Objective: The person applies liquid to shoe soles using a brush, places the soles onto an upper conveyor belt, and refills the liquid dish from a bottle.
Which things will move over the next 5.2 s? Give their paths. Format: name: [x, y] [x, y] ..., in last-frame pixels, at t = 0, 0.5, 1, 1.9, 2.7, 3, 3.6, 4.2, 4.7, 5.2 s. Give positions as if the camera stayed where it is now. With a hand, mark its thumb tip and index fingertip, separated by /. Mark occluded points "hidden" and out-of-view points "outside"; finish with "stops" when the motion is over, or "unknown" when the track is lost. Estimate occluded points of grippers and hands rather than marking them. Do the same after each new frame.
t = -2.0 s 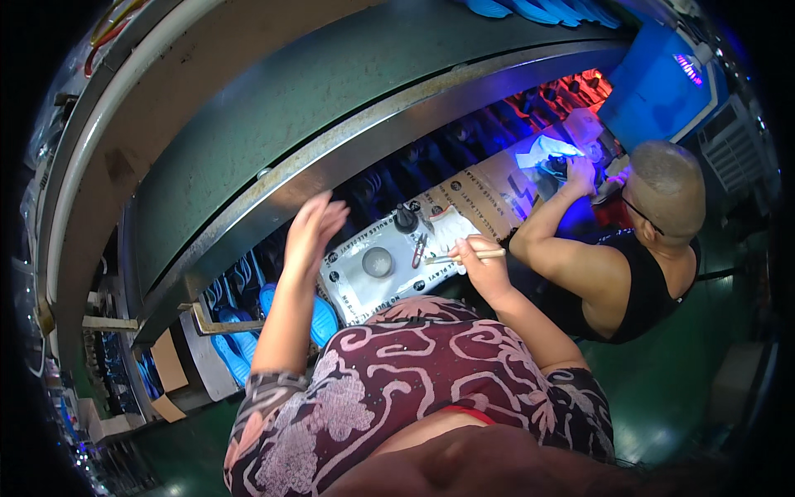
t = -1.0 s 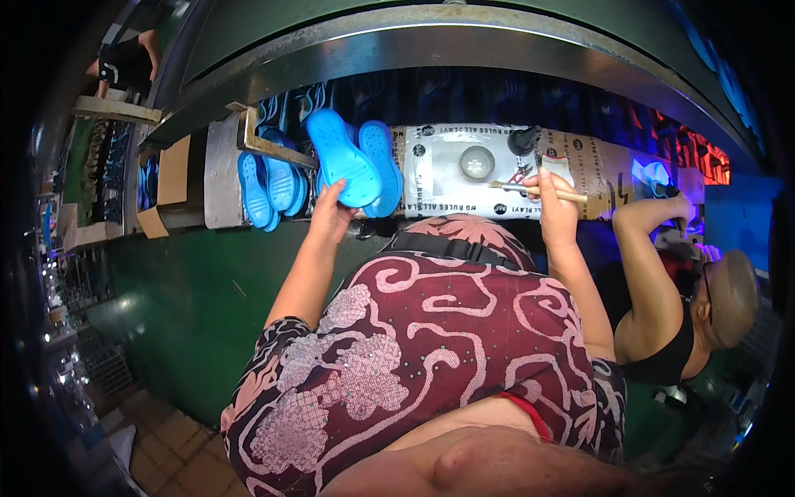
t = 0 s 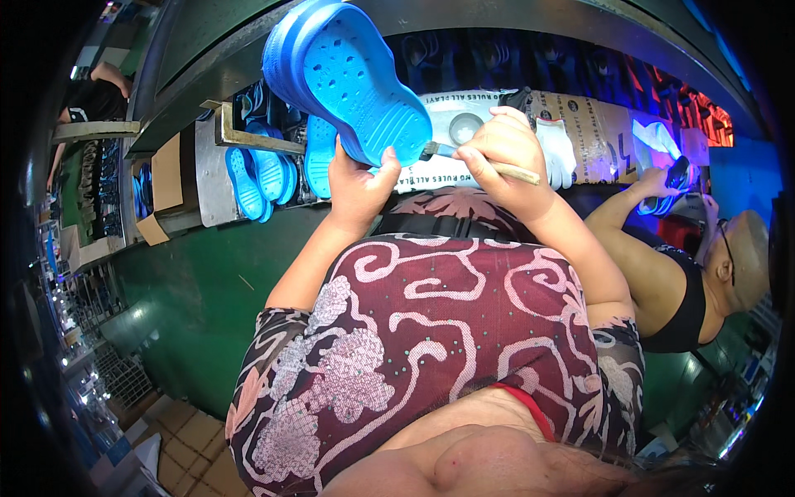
wooden-handled brush: [484, 163] [486, 164] [489, 155] [561, 183] [523, 168] [524, 168] [521, 156] [463, 161] [466, 160] [459, 168]
blue shoe sole: [352, 84] [349, 89] [368, 113] [634, 23] hidden hidden hidden hidden hidden hidden
blue shoe sole: [370, 152] [370, 152] [370, 152] [370, 152] [370, 152] [359, 148] [297, 152] [304, 122] [321, 114] [333, 133]
left hand: [392, 151]/[368, 121] [394, 147]/[371, 120] [401, 150]/[390, 116] [562, 45]/[569, 36] [345, 164]/[333, 153] [344, 164]/[329, 155] [365, 174]/[360, 160] [381, 156]/[371, 140] [386, 156]/[379, 143] [389, 148]/[381, 128]
right hand: [470, 149]/[472, 158] [465, 157]/[471, 160] [471, 144]/[471, 155] [553, 159]/[546, 172] [518, 154]/[513, 166] [517, 151]/[508, 164] [518, 136]/[505, 149] [451, 149]/[450, 159] [447, 150]/[449, 156] [444, 154]/[446, 163]

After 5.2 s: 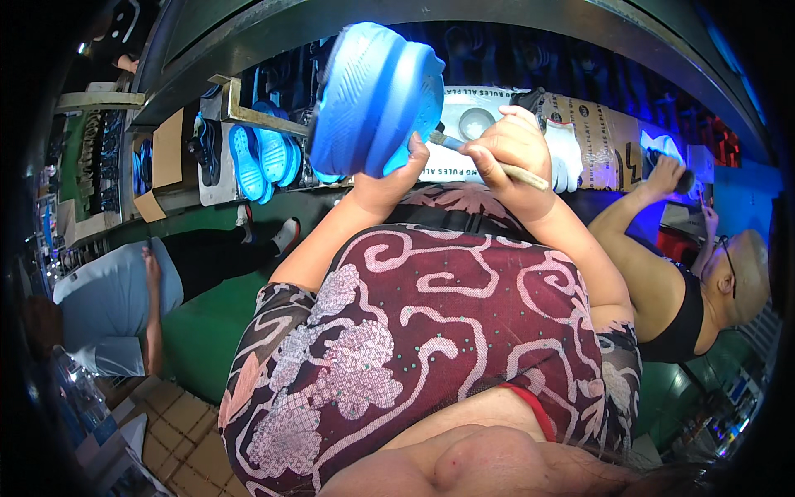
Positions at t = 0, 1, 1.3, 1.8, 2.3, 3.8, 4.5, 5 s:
wooden-handled brush: [489, 160] [577, 188] [568, 185] [546, 161] [529, 154] [484, 155] [490, 148] [559, 167]
blue shoe sole: [376, 102] [617, 52] hidden hidden hidden hidden hidden hidden
blue shoe sole: [335, 144] [335, 144] [335, 144] [309, 133] [318, 121] [350, 69] [355, 86] outside
left hand: [415, 136]/[409, 115] [556, 91]/[566, 79] [648, 6]/outside [314, 161]/[296, 152] [333, 156]/[336, 155] [408, 137]/[389, 111] [408, 133]/[396, 105] [406, 112]/[388, 64]
right hand: [477, 145]/[475, 155] [574, 162]/[559, 170] [574, 165]/[555, 173] [550, 143]/[534, 154] [531, 132]/[517, 146] [463, 147]/[472, 148] [480, 133]/[477, 142] [543, 140]/[535, 152]

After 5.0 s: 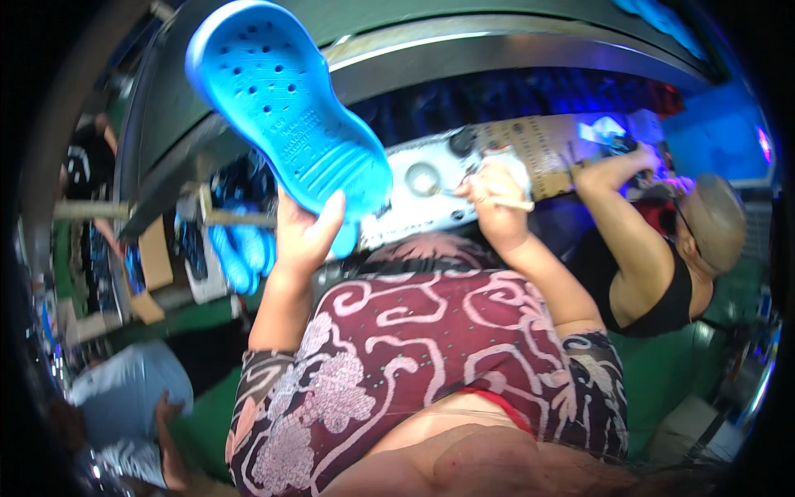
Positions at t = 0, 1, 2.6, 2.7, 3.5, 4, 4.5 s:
wooden-handled brush: [492, 199] [491, 204] [469, 169] [477, 174] [433, 205] stops
blue shoe sole: [324, 214] [324, 214] [283, 197] [293, 172] [321, 158] [316, 164] [343, 185]
left hand: [345, 196]/[323, 156] [322, 241]/[325, 241] [337, 218]/[317, 203] [346, 205]/[324, 187] [364, 203]/[349, 184] [359, 205]/[345, 189] [376, 209]/[363, 187]
right hand: [470, 181]/[468, 193] [488, 188]/[477, 200] [477, 153]/[464, 163] [486, 158]/[468, 170] [424, 193]/[426, 200] [416, 212]/[426, 210] [411, 204]/[421, 208]

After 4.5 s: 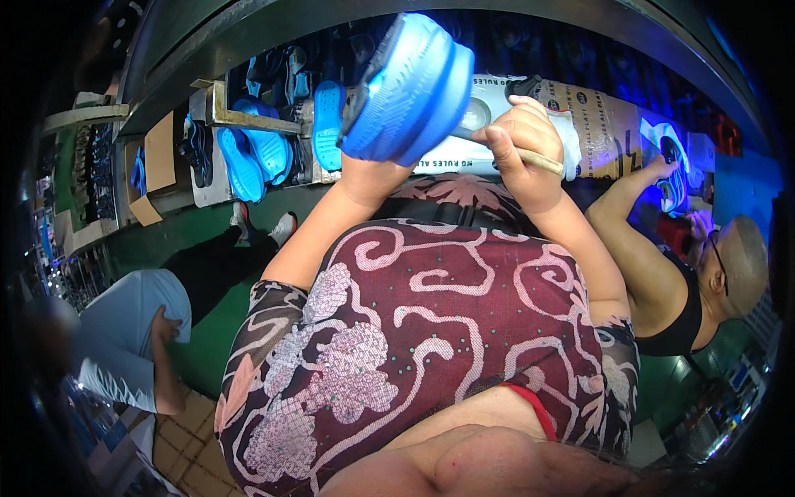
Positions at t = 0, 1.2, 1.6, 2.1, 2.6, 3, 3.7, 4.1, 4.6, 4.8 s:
wooden-handled brush: [503, 148] [570, 164] [559, 159] [542, 138] [536, 140] [504, 140] [485, 141] [481, 144] [492, 139] [482, 140]
blue shoe sole: [407, 92] [502, 60] hidden hidden hidden hidden hidden hidden hidden hidden
blue shoe sole: [328, 125] hidden hidden [325, 127] [316, 109] [342, 63] [361, 62] [351, 67] [370, 73] [377, 74]
left hand: [432, 131]/[424, 103] [487, 108]/[504, 61] outside [321, 152]/[299, 151] [334, 151]/[335, 143] [389, 127]/[379, 109] [404, 133]/[392, 114] [405, 129]/[396, 113] [405, 121]/[399, 103] [404, 123]/[401, 108]
right hand: [478, 135]/[486, 142] [573, 139]/[551, 149] [568, 142]/[548, 150] [554, 118]/[534, 131] [545, 118]/[529, 132] [498, 122]/[490, 134] [476, 124]/[475, 136] [466, 135]/[470, 140] [473, 124]/[474, 137] [468, 125]/[472, 137]

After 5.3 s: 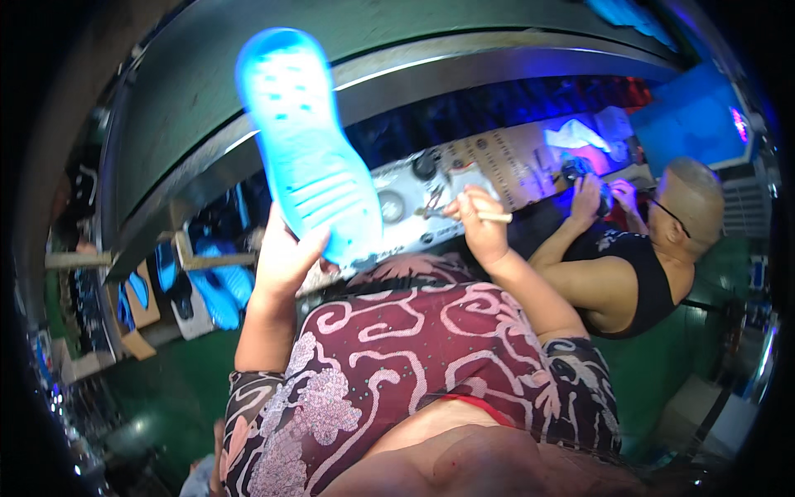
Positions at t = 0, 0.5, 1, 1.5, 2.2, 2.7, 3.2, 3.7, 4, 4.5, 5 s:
wooden-handled brush: [467, 214] [475, 217] [397, 189] [188, 207] hidden hidden [191, 200] [206, 322] [211, 282] [270, 174] [361, 200]
blue shoe sole: [311, 149] outside hidden hidden hidden hidden hidden hidden hidden hidden hidden
clear plastic bottle: hidden hidden [301, 314] [301, 314] [312, 310] [299, 328] [284, 351] [224, 396] [181, 342] [268, 227] [333, 237]
white bottle cap: hidden hidden [294, 315] [294, 315] [309, 309] [303, 328] [295, 353] [224, 392] [182, 322] [232, 190] [341, 196]
left hand: [330, 226]/[321, 180] [402, 35]/[426, 44] [316, 362]/[318, 362] [297, 341]/[296, 344] [312, 304]/[307, 320] [317, 298]/[316, 301] [301, 353]/[290, 351] [237, 387]/[192, 364] [215, 324]/[113, 288] [322, 253]/[230, 210] [352, 275]/[303, 215]
right hand: [460, 196]/[453, 212] [473, 198]/[463, 215] [386, 172]/[388, 192] [183, 223]/[163, 195] [166, 216]/[175, 185] [175, 216]/[180, 184] [184, 208]/[180, 188] [226, 344]/[169, 314] [229, 322]/[170, 298] [239, 243]/[227, 179] [327, 224]/[339, 175]

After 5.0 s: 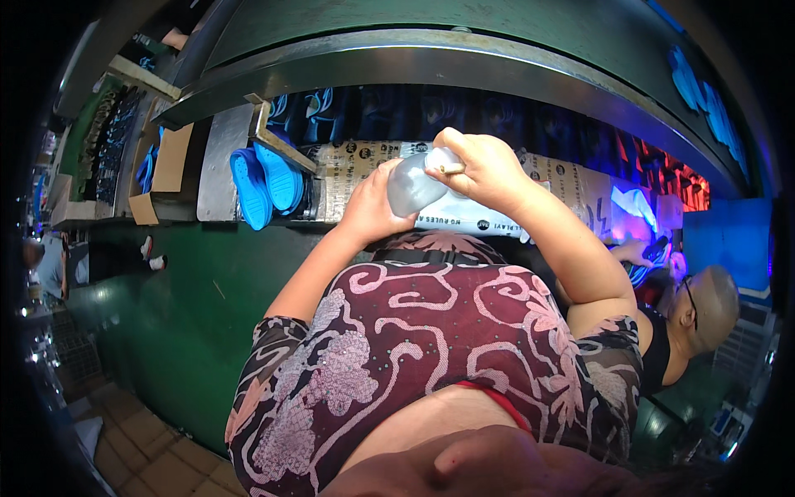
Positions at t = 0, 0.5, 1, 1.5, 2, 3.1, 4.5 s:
wooden-handled brush: [452, 168] [455, 187] [475, 194] [514, 164] [556, 205] [541, 216] [538, 221]
white bottle cap: [441, 160] [441, 176] [464, 177] [501, 152] [542, 194] [528, 208] [525, 212]
left hand: [415, 215]/[402, 161] [400, 222]/[415, 169] [405, 219]/[432, 171] [400, 216]/[417, 169] [397, 205]/[405, 168] [392, 196]/[405, 164] [391, 192]/[406, 161]
right hand: [428, 172]/[444, 148] [462, 190]/[440, 171] [474, 194]/[460, 165] [507, 167]/[492, 136] [533, 204]/[545, 178] [519, 219]/[530, 197] [516, 223]/[526, 201]

